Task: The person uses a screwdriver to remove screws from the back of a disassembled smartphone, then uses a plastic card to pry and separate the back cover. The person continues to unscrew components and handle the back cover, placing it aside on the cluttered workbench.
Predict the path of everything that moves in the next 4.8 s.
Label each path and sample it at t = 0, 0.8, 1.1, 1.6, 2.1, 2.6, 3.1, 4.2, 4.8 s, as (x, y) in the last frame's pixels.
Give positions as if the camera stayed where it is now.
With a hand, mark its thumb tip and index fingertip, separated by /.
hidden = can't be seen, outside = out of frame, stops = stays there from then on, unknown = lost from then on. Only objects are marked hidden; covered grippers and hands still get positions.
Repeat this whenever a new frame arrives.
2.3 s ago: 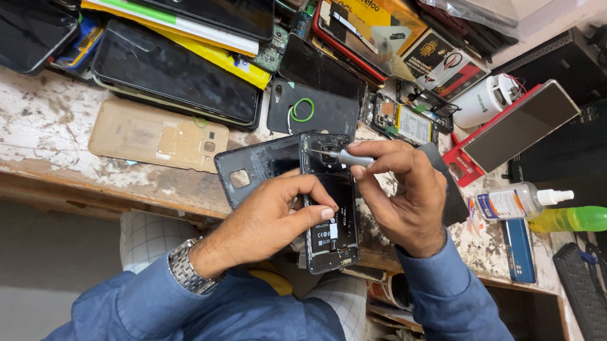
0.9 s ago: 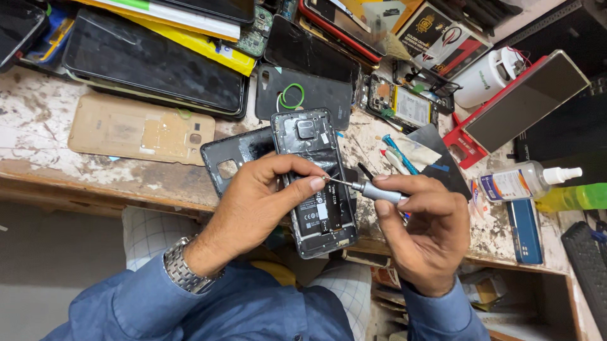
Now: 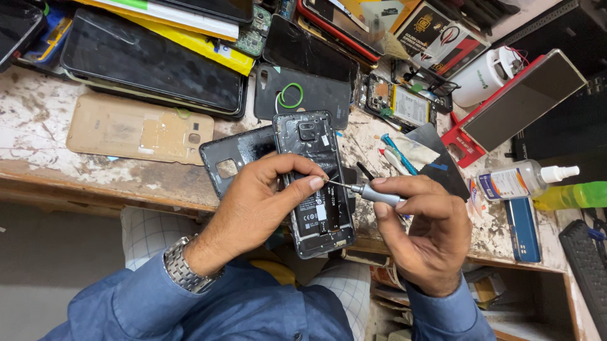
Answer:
silver precision screwdriver: (377, 195) (386, 170) (349, 158) (331, 155) (314, 148) (326, 135) (322, 137) (313, 136) (391, 201)
left hand: (318, 182)/(322, 179) (321, 198)/(320, 193) (320, 199)/(320, 194) (318, 202)/(319, 196) (316, 200)/(318, 195) (316, 196)/(314, 193) (315, 197)/(317, 193) (316, 193)/(317, 190) (308, 177)/(320, 180)
right hand: (377, 206)/(406, 204) (388, 182)/(418, 179) (352, 168)/(373, 165) (336, 169)/(346, 165) (328, 156)/(317, 129) (322, 156)/(316, 130) (326, 146)/(318, 125) (315, 152)/(303, 118) (389, 208)/(410, 187)

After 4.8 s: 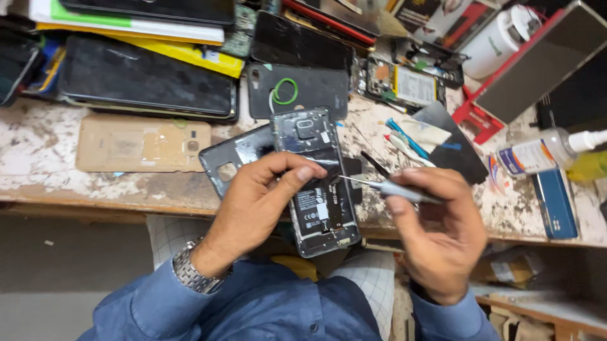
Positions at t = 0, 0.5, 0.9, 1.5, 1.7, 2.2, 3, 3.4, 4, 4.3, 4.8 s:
black smartphone with exposed battery: (316, 183) (317, 181) (318, 184) (318, 187) (319, 191) (319, 197) (318, 198) (318, 199) (316, 195) (314, 196) (311, 190)
silver precision screwdriver: (394, 189) (369, 190) (366, 192) (427, 183) (425, 182) (372, 154) (351, 142) (347, 139) (342, 130) (346, 134) (343, 128)
left hand: (307, 173)/(320, 174) (310, 172)/(321, 175) (312, 176)/(321, 181) (317, 190)/(299, 112) (316, 195)/(293, 108) (317, 201)/(287, 108) (315, 205)/(285, 116) (317, 203)/(286, 111) (312, 199)/(279, 114) (315, 198)/(279, 105) (311, 194)/(273, 107)
right hand: (393, 197)/(411, 173) (366, 197)/(377, 179) (364, 200)/(372, 183) (424, 192)/(449, 179) (423, 189)/(446, 174) (372, 160)/(383, 145) (357, 144)/(363, 126) (344, 139)/(341, 113) (345, 132)/(343, 112) (348, 131)/(339, 90) (336, 131)/(340, 106)

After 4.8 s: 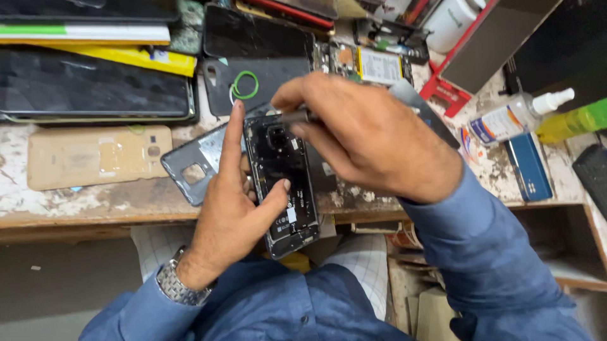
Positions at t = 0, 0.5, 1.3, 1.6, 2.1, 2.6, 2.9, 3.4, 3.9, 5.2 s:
black smartphone with exposed battery: (282, 186) (279, 186) (251, 174) (248, 171) (253, 170) (245, 165) (244, 164) (223, 165) (162, 176) (130, 230)
silver precision screwdriver: (294, 117) (286, 115) (391, 164) (411, 159) (430, 132) (447, 132) (460, 124) (371, 165) (341, 162) (262, 122)
white and green toothbrush: (382, 135) (382, 135) (382, 135) (389, 134) (408, 125) (422, 117) (434, 107) stops
black sheet with blue tape: (422, 112) (422, 112) (422, 112) (422, 112) (411, 123) (409, 131) (420, 117) stops
small white cloth: (393, 113) (393, 113) (393, 113) (393, 113) (399, 108) (383, 128) (380, 123) stops
left hand: (283, 189)/(230, 106) (281, 188)/(229, 105) (253, 181)/(188, 109) (252, 178)/(181, 106) (257, 177)/(192, 101) (247, 173)/(183, 103) (250, 172)/(183, 104) (219, 167)/(174, 94) (143, 184)/(101, 109) (114, 240)/(52, 168)
right hand: (288, 121)/(286, 95) (285, 130)/(276, 100) (379, 161)/(382, 156) (394, 156)/(398, 151) (419, 131)/(426, 126) (417, 134)/(434, 114) (439, 114)/(454, 103) (357, 165)/(361, 154) (312, 173)/(314, 137) (263, 167)/(229, 108)

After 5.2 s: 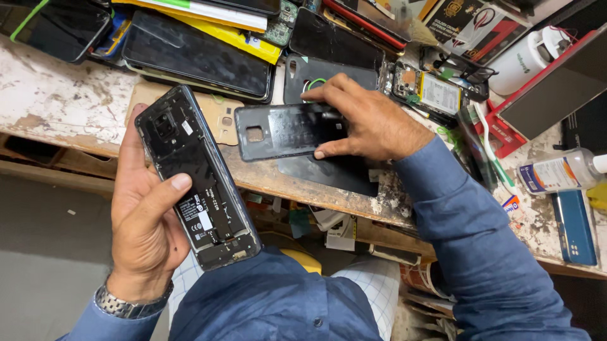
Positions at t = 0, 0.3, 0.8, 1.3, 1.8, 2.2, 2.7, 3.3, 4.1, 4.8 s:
black smartphone with exposed battery: (196, 178) (194, 181) (205, 179) (210, 175) (230, 174) (250, 182) (269, 175) (299, 170) (314, 161) (308, 159)
silver precision screwdriver: (332, 115) (340, 114) (444, 77) (494, 71) (381, 132) (362, 137) (482, 182) (481, 139) (441, 111) (362, 167)
black back cover with square camera cutout: (292, 131) (303, 130) (367, 56) (420, 52) (333, 146) (347, 172) stops
left hand: (186, 181)/(148, 104) (185, 184)/(142, 108) (195, 183)/(155, 106) (202, 180)/(163, 102) (226, 181)/(186, 100) (248, 185)/(207, 105) (267, 173)/(216, 97) (296, 172)/(263, 88) (314, 157)/(311, 96) (314, 150)/(320, 141)
right hand: (319, 157)/(306, 94) (323, 145)/(330, 103) (418, 70)/(424, 60) (461, 60)/(460, 57) (362, 137)/(358, 128) (348, 139)/(356, 133) (511, 161)/(477, 167) (473, 141)/(498, 127) (432, 115)/(441, 105) (362, 184)/(378, 175)

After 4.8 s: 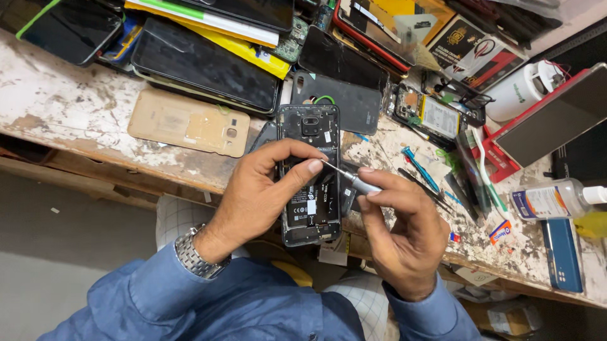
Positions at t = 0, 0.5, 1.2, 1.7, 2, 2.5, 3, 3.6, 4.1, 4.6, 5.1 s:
black smartphone with exposed battery: (310, 175) (310, 178) (311, 178) (316, 185) (316, 188) (315, 188) (312, 189) (308, 189) (305, 192) (313, 189) (312, 190)
silver precision screwdriver: (362, 186) (360, 192) (360, 189) (399, 155) (393, 153) (372, 149) (371, 146) (364, 142) (360, 145) (366, 142) (362, 139)
left hand: (317, 166)/(323, 158) (315, 170)/(319, 166) (314, 169)/(319, 166) (312, 181)/(291, 100) (315, 183)/(291, 100) (312, 188)/(292, 104) (312, 186)/(298, 106) (306, 187)/(293, 109) stops
right hand: (362, 201)/(378, 194) (361, 207)/(375, 200) (363, 204)/(376, 197) (402, 170)/(422, 159) (397, 166)/(416, 154) (378, 162)/(389, 151) (376, 157)/(387, 140) (376, 150)/(399, 145) (367, 164)/(381, 138) (374, 145)/(404, 147) (371, 149)/(370, 129)

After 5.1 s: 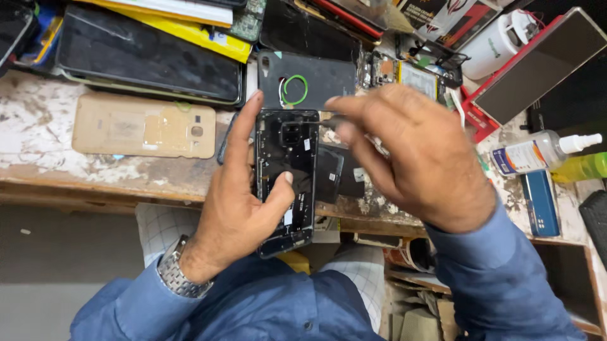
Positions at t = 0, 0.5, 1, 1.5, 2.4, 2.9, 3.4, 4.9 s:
black smartphone with exposed battery: (287, 182) (285, 176) (251, 163) (213, 202) (186, 180) (149, 124) (95, 148) (253, 170)
silver precision screwdriver: (334, 122) (339, 115) (378, 143) (386, 143) (402, 144) stops
black back cover with square camera cutout: (328, 174) (328, 174) (328, 174) (298, 157) (295, 140) (328, 132) (346, 117) (346, 117)
flat yellow box: hidden hidden hidden hidden hidden outside outside (287, 162)
left hand: (284, 177)/(251, 92) (283, 170)/(249, 87) (241, 151)/(239, 116) (190, 182)/(213, 168) (179, 186)/(166, 134) (131, 130)/(107, 59) (77, 157)/(35, 82) (269, 209)/(251, 148)
right hand: (345, 130)/(343, 108) (348, 119)/(356, 106) (377, 154)/(381, 151) (325, 156)/(332, 140) (300, 179)/(307, 121) (338, 151)/(339, 119) outside (292, 219)/(288, 189)

